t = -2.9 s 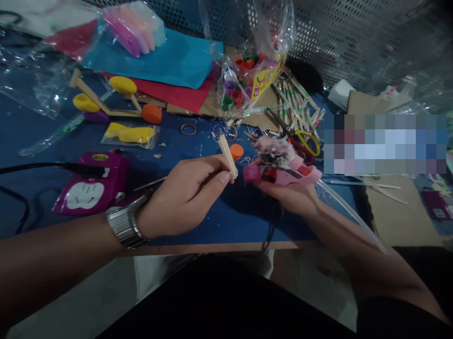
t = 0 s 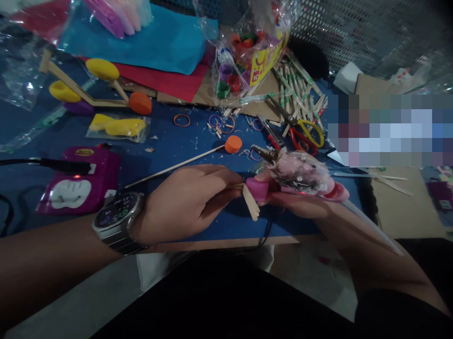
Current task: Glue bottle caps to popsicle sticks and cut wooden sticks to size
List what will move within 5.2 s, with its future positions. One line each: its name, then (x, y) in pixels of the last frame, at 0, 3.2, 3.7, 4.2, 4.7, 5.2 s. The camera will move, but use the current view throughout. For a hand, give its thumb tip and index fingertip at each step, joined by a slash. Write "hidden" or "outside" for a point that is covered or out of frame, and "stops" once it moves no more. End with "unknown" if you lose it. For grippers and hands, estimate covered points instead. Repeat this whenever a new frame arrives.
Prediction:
pink hot glue gun: (301, 176) hidden hidden (288, 175) stops
L-shaped wooden stick assembly: (248, 198) (246, 189) (246, 193) stops

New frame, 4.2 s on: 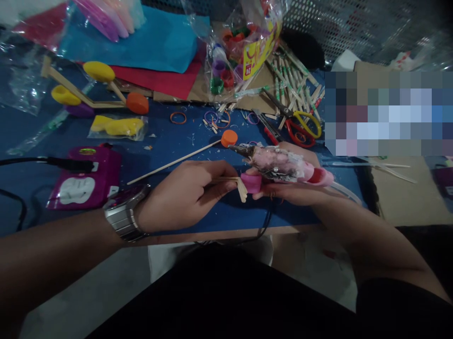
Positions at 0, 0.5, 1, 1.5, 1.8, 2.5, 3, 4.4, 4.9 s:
pink hot glue gun: (283, 165) (284, 165) (282, 167) (283, 166) (281, 165) (287, 158) (291, 142) hidden (290, 145)
L-shaped wooden stick assembly: (241, 186) (242, 187) (241, 186) (242, 185) (241, 183) (238, 173) (244, 163) (230, 142) (237, 150)
pink bottle cap: (252, 181) (253, 182) (252, 180) (253, 180) (252, 180) (252, 173) (260, 158) (213, 130) (212, 144)
left hand: (236, 180)/(239, 184) (239, 181)/(239, 185) (237, 179)/(239, 184) (237, 180)/(239, 184) (236, 181)/(238, 184) (232, 175)/(239, 183) (234, 173)/(227, 162) (240, 195)/(257, 141) (245, 222)/(257, 148)
right hand: (252, 198)/(252, 172) (251, 197)/(251, 173) (249, 196)/(252, 171) (249, 194)/(252, 169) (247, 193)/(250, 171) (252, 189)/(248, 165) (259, 162)/(257, 156) unknown

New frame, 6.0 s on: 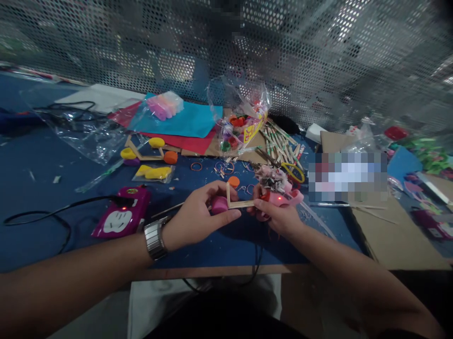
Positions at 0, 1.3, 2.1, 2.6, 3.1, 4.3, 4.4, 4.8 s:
pink hot glue gun: (277, 188) (279, 194) (280, 202) (280, 205) hidden (280, 206) stops
L-shaped wooden stick assembly: (235, 202) (222, 198) (217, 203) stops
pink bottle cap: (220, 204) (210, 208) (209, 214) (209, 216) stops
left hand: (242, 212)/(234, 200) (229, 182)/(231, 193) (230, 181)/(228, 196) (238, 194)/(228, 200) (239, 194)/(228, 200) stops
right hand: (252, 200)/(257, 200) (265, 208)/(259, 205) (267, 216)/(255, 198) (266, 222)/(255, 212) unknown

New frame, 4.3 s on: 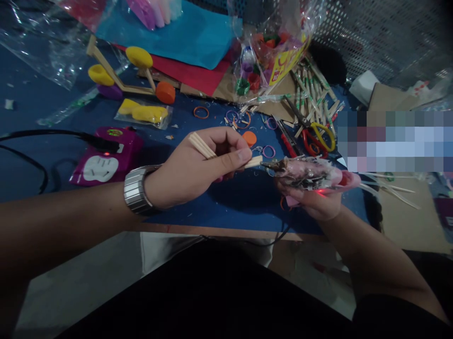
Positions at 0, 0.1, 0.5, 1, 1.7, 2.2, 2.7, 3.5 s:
left hand: (263, 156)/(244, 159) (263, 156)/(244, 159) (269, 155)/(244, 159) (269, 158)/(245, 160) (267, 156)/(243, 160) (265, 155)/(244, 159) (271, 163)/(244, 159) (267, 161)/(245, 160)

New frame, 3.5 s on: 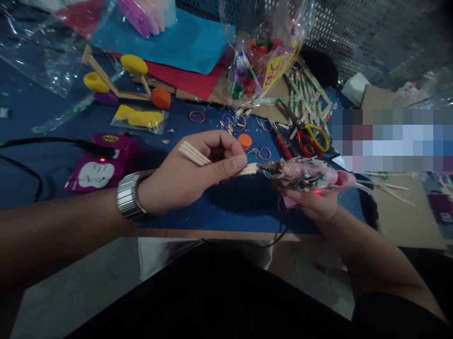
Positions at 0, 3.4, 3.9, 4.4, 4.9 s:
pink hot glue gun: (307, 175) (297, 152) (284, 140) (280, 146) (298, 148)
L-shaped wooden stick assembly: (217, 166) (203, 151) (204, 148) (197, 144) (209, 149)
pink bottle cap: hidden (208, 170) (208, 167) (201, 164) (209, 169)
orange bottle cap: (244, 141) (244, 141) (244, 141) (231, 150) (241, 156)
left hand: (261, 163)/(240, 162) (238, 134)/(223, 142) (239, 134)/(222, 142) (233, 117)/(217, 138) (237, 133)/(225, 146)
right hand: (281, 194)/(272, 172) (277, 165)/(275, 161) (277, 151)/(278, 144) (274, 157)/(265, 151) (298, 161)/(286, 162)

